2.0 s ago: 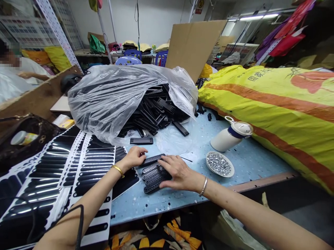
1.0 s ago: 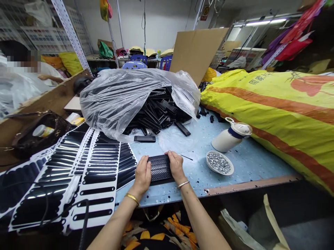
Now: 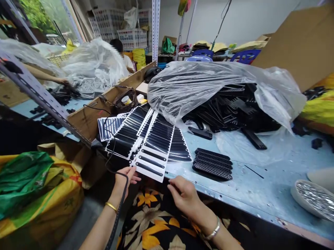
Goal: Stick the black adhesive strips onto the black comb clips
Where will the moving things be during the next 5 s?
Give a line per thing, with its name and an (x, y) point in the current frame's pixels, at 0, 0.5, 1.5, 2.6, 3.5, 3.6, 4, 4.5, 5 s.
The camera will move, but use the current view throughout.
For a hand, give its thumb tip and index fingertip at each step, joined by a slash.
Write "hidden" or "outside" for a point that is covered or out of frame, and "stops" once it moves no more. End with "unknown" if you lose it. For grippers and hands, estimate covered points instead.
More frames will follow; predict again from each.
white sheet of adhesive strips: (157, 146) (156, 148) (164, 137) (161, 144) stops
black adhesive strip: (149, 169) (149, 169) (161, 159) (210, 185) (214, 186) (215, 187) (229, 174) (221, 181) (209, 180)
left hand: (138, 166)/(136, 170) (140, 168)/(137, 167) (163, 160)/(160, 162) (198, 170)/(192, 175) (215, 176)/(204, 181) (213, 174)/(204, 178) (196, 171)/(195, 166) (198, 175)/(198, 168) (199, 175)/(199, 171)
right hand: (170, 184)/(167, 188) (165, 185)/(162, 190) (156, 159)/(165, 166) (238, 193)/(234, 194) (236, 195)/(227, 193) (238, 197)/(229, 195) (245, 183)/(240, 180) (243, 192)/(234, 183) (231, 189)/(222, 182)

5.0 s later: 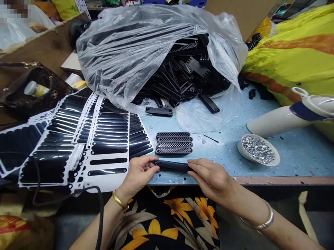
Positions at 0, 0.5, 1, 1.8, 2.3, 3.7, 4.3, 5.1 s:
left hand: (160, 167)/(161, 160) (159, 167)/(160, 160) (159, 167)/(160, 160) (158, 163)/(160, 160) (160, 158)/(161, 161) (162, 160)/(160, 162) (162, 160)/(160, 163) (166, 170)/(162, 167)
right hand: (191, 171)/(183, 166) (189, 170)/(181, 167) (187, 170)/(184, 171) (188, 169)/(186, 173) (190, 169)/(185, 173) (190, 171)/(183, 166) (209, 165)/(204, 160) (178, 163)/(186, 167)

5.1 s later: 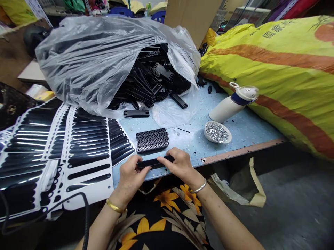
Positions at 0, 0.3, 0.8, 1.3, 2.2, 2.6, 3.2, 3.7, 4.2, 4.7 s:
white sheet of adhesive strips: (89, 153) (89, 153) (89, 153) (95, 152) (99, 152) stops
black adhesive strip: (154, 162) (155, 163) (157, 160) (157, 155) (156, 161) stops
black comb clip: (154, 165) (155, 165) (157, 162) (157, 157) (156, 162) stops
black adhesive strip: (89, 182) (89, 182) (89, 182) (89, 182) (94, 183) (90, 177) (165, 154) (155, 161) (160, 159) (170, 143)
left hand: (148, 166)/(144, 163) (148, 166)/(143, 165) (148, 176)/(156, 165) (69, 198)/(71, 206) (80, 194)/(91, 192) (82, 194)/(92, 192) (95, 196)/(92, 205) (145, 166)/(139, 176) (148, 160)/(145, 163) (143, 162)/(146, 161)
right hand: (158, 157)/(166, 159) (171, 153)/(169, 161) (169, 153)/(169, 160) (166, 153)/(170, 158) (82, 196)/(86, 189) (87, 181)/(93, 189) (177, 153)/(171, 154) (187, 164)/(181, 157) (179, 163)/(173, 163) (180, 147)/(178, 147)

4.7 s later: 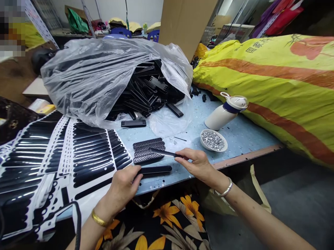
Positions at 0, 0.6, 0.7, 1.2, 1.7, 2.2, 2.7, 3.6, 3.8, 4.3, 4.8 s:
black adhesive strip: (166, 153) (152, 150) (151, 152) (152, 158) stops
left hand: (139, 173)/(142, 172) (137, 159)/(136, 160) (138, 159)/(138, 160) (138, 162)/(141, 159) (138, 162)/(142, 159) (138, 162)/(141, 159) (139, 162)/(141, 159) (138, 158)/(140, 161) (138, 157)/(139, 161) stops
right hand: (176, 157)/(173, 157) (163, 152)/(161, 151) (163, 154)/(161, 153) (164, 157)/(160, 156) (164, 157)/(160, 159) (164, 157)/(160, 159) (165, 158)/(160, 157) (164, 158)/(163, 161) (164, 158)/(162, 161) stops

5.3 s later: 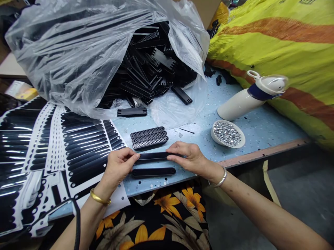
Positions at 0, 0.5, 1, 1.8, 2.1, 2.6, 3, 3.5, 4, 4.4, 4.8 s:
white sheet of adhesive strips: (90, 159) (90, 159) (90, 159) (90, 159) (90, 159) (92, 156) (103, 154) (105, 157) (100, 159) (91, 163) (90, 167)
black adhesive strip: (153, 156) (153, 156) (156, 156) (154, 154) (154, 154) (154, 152) (145, 160) (151, 161) stops
black comb clip: (153, 158) (153, 158) (156, 158) (154, 157) (154, 156) (154, 154) (146, 162) (151, 163) stops
black adhesive strip: (88, 191) (88, 191) (88, 191) (88, 191) (88, 191) (88, 191) (88, 191) (88, 191) (81, 198) (80, 215) (171, 163)
left hand: (140, 154)/(138, 160) (140, 154)/(138, 160) (141, 155)/(138, 160) (136, 156)/(137, 157) (156, 172)/(173, 161) (91, 187)/(97, 176) (72, 199)/(74, 195) (74, 205)/(85, 203) (75, 205)/(83, 207) (63, 205)/(70, 203) (62, 209)/(58, 195)
right hand: (168, 156)/(164, 154) (169, 156)/(164, 153) (175, 148)/(174, 148) (173, 148)/(171, 155) (170, 150)/(168, 153) (169, 151)/(169, 155) (149, 174)/(146, 172) (109, 199)/(108, 197) (73, 208)/(90, 207) (110, 208)/(111, 221) (197, 166)/(193, 160)

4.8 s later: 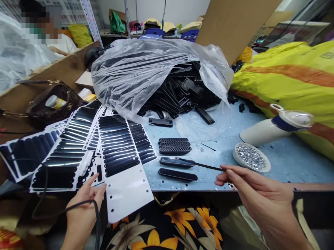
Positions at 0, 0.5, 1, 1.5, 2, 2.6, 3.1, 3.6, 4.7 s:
black adhesive strip: (201, 165) (186, 174) (185, 155) (182, 155) (185, 155) (188, 151) (178, 153) stops
left hand: (109, 182)/(101, 174) (174, 162)/(167, 168) (178, 149)/(171, 155) (175, 147)/(171, 151) (168, 159)/(167, 165) (163, 154)/(164, 155) (164, 156)/(166, 152) (164, 156)/(166, 153) (165, 150)/(165, 153)
right hand: (225, 170)/(220, 167) (211, 175)/(202, 170) (198, 159)/(192, 156) (197, 158)/(193, 160) (195, 164)/(193, 166) (196, 156)/(193, 155) (193, 157)/(189, 156) (189, 156)/(185, 158) (188, 156)/(186, 160)

